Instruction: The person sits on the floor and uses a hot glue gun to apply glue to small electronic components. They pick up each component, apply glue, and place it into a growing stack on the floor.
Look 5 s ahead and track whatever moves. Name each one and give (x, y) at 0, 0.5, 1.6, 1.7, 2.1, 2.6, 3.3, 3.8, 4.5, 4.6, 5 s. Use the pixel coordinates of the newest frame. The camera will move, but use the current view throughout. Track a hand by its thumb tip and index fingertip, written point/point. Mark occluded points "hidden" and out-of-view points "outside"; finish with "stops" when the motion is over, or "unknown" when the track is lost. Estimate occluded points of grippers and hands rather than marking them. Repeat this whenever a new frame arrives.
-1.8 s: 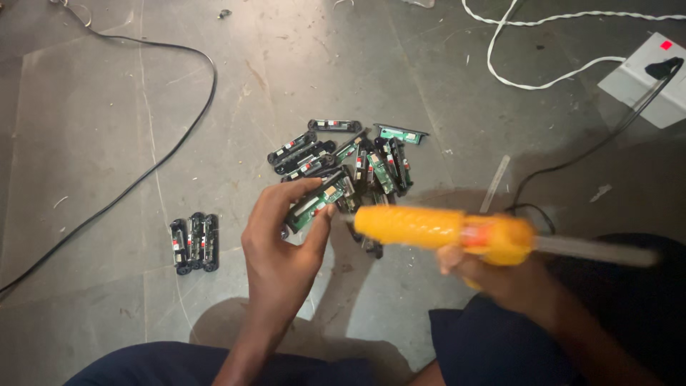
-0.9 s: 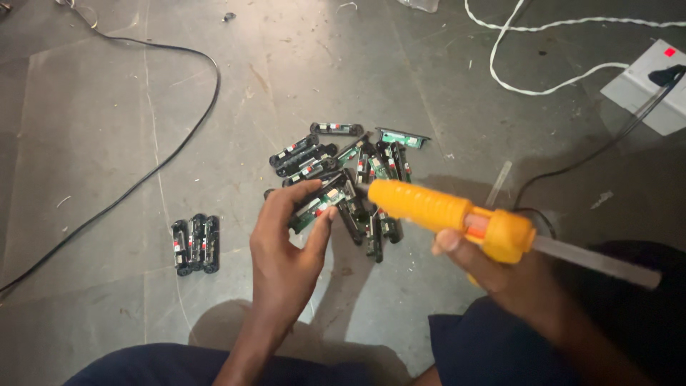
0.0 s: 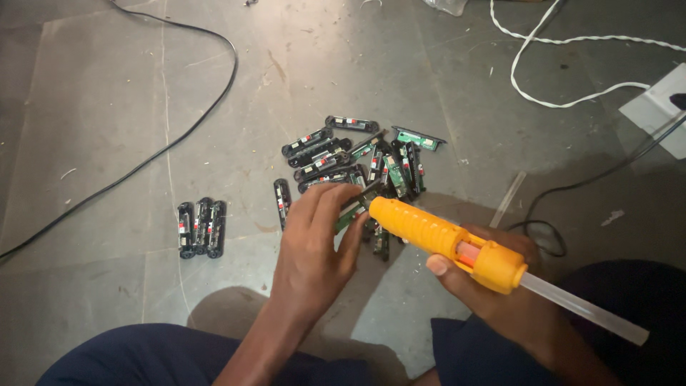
yellow hot glue gun: (454, 243) (437, 261) (441, 263) (444, 263) (451, 257) (456, 254) (459, 256) (467, 250) (470, 247) (469, 247) (464, 252)
right hand: (433, 267)/(443, 257) (406, 277)/(444, 269) (413, 279)/(447, 269) (415, 280)/(446, 268) (425, 275)/(449, 265) (427, 270)/(456, 266) (430, 272)/(454, 266) (442, 267)/(454, 255) (443, 267)/(453, 258) (442, 267)/(453, 260) (438, 271)/(457, 270)

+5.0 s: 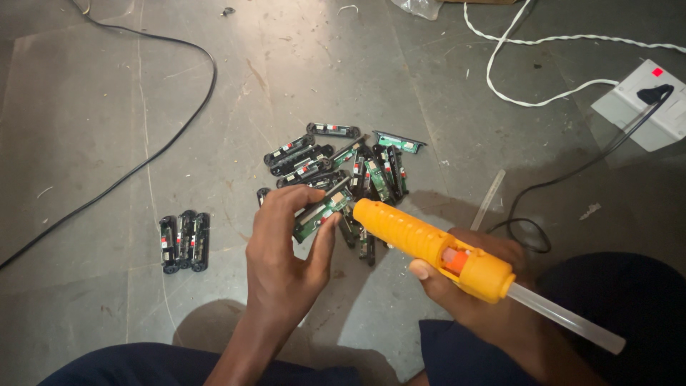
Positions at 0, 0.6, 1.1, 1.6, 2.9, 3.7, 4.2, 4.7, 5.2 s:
yellow hot glue gun: (441, 251) (456, 229) (474, 231) (556, 171) (514, 175) (482, 189) (412, 247) (406, 258) (409, 249)
black and green circuit module: (320, 211) (301, 200) (300, 198) (283, 199) (309, 227) (309, 232) (304, 224) (309, 220) (313, 216)
left hand: (333, 218)/(316, 195) (314, 204)/(295, 177) (311, 204)/(296, 178) (294, 201)/(282, 185) (289, 203)/(300, 197) (296, 211)/(299, 208) (285, 209)/(282, 206) (284, 207)/(273, 195) (292, 210)/(278, 199)
right hand: (417, 271)/(435, 269) (439, 243)/(449, 237) (453, 252)/(432, 242) (606, 165)/(541, 186) (528, 170)/(492, 183) (480, 190)/(460, 197) (398, 271)/(399, 257) (388, 281)/(398, 266) (389, 268)/(398, 252)

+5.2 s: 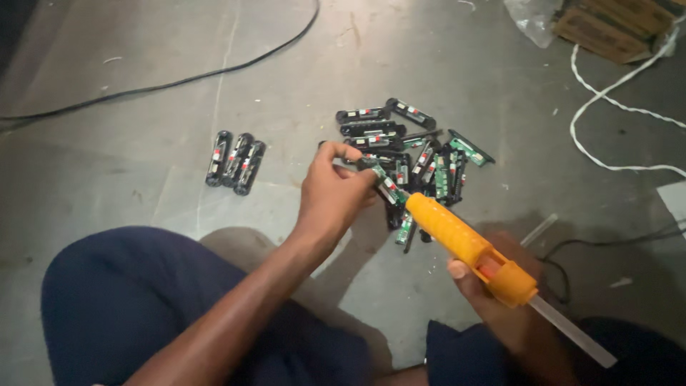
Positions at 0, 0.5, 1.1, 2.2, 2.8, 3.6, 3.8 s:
yellow hot glue gun: (477, 252) (489, 248) (491, 242) stops
black and green circuit module: (387, 187) (399, 178) (408, 174) stops
left hand: (371, 174)/(357, 158) (377, 170)/(376, 153) (390, 176)/(384, 158) (395, 182)/(388, 161) stops
right hand: (451, 263)/(463, 250) (463, 260)/(477, 252) (467, 253)/(476, 244) (459, 250)/(473, 244) stops

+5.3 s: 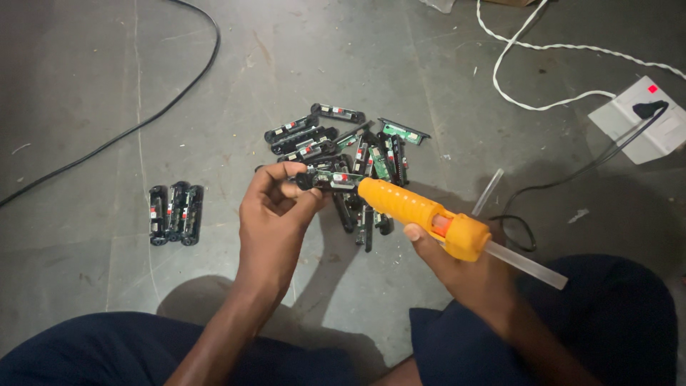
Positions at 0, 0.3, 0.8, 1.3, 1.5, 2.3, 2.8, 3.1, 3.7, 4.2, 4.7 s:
yellow hot glue gun: (431, 219) (430, 220) (426, 221) (414, 227) (402, 240) (536, 188) (521, 202) (495, 205) (460, 227) (444, 227) (439, 230)
black and green circuit module: (331, 181) (330, 182) (334, 184) (336, 183) (337, 184) (314, 171) (309, 169) (310, 168) (314, 166) (338, 182) (343, 184)
left hand: (315, 194)/(304, 172) (317, 193)/(304, 173) (322, 197)/(309, 173) (326, 198)/(312, 171) (328, 197)/(312, 169) (294, 183)/(283, 161) (284, 181)/(277, 162) (283, 183)/(278, 164) (279, 175)/(281, 169) (324, 194)/(312, 171) (340, 201)/(327, 168)
right hand: (408, 237)/(423, 226) (408, 239)/(425, 234) (403, 239)/(425, 239) (398, 246)/(434, 225) (388, 263)/(428, 251) (572, 206)/(500, 234) (533, 216)/(484, 213) (476, 225)/(460, 224) (447, 253)/(443, 240) (424, 249)/(436, 235) (417, 250)/(433, 240)

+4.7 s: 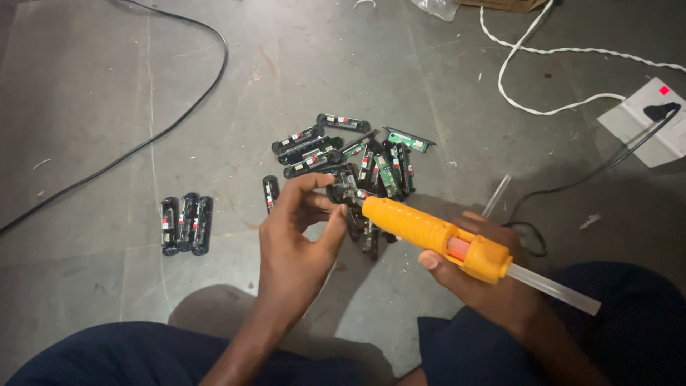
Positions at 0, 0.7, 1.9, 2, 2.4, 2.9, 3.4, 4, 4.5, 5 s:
yellow hot glue gun: (444, 238) (437, 241) (433, 243) (432, 243) (463, 221) (513, 214) (539, 187) (488, 206) (477, 214) (493, 208)
black and green circuit module: (346, 194) (348, 194) (345, 191) (344, 191) (329, 181) (305, 175) (307, 177) (314, 186) (318, 193) (320, 198)
left hand: (344, 211)/(331, 178) (346, 215)/(337, 183) (345, 209)/(330, 177) (342, 213)/(328, 182) (305, 191)/(296, 173) (280, 187)/(272, 172) (278, 187)/(275, 170) (287, 190)/(285, 167) (293, 190)/(293, 162) (298, 193)/(301, 161)
right hand: (422, 258)/(438, 248) (414, 261)/(429, 250) (410, 266)/(429, 244) (409, 266)/(428, 244) (440, 239)/(455, 235) (528, 232)/(485, 232) (515, 199)/(511, 182) (462, 228)/(479, 231) (454, 237)/(461, 229) (472, 223)/(458, 225)

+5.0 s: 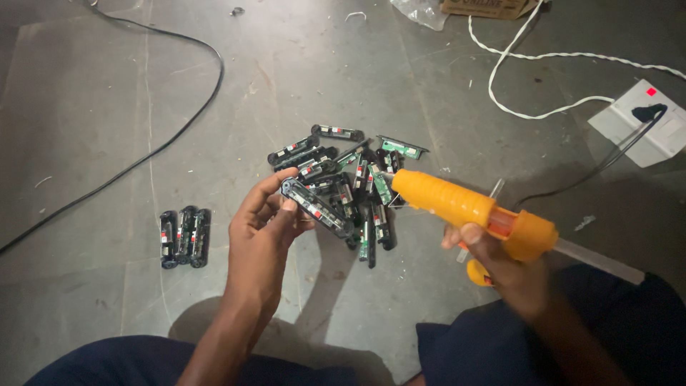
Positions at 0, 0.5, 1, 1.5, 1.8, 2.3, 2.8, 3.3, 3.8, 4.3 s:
yellow hot glue gun: (486, 214) (464, 230) (441, 250) (436, 252) (440, 251) (433, 255) (535, 207) (609, 171) (449, 271) (602, 177)
black and green circuit module: (315, 208) (313, 210) (322, 214) (323, 215) (324, 216) (324, 217) (323, 215) (316, 212) (301, 207) (282, 200)
left hand: (293, 204)/(296, 172) (291, 202)/(297, 172) (303, 201)/(309, 172) (306, 203)/(310, 174) (308, 204)/(314, 174) (308, 206)/(316, 177) (304, 202)/(310, 175) (296, 203)/(300, 172) (282, 198)/(282, 166) (263, 196)/(260, 165)
right hand: (465, 230)/(452, 232) (448, 248)/(440, 258) (429, 268)/(430, 260) (424, 274)/(427, 260) (429, 275)/(436, 249) (421, 281)/(428, 266) (590, 217)/(509, 258) (620, 188)/(581, 174) (454, 297)/(456, 274) (650, 182)/(576, 197)

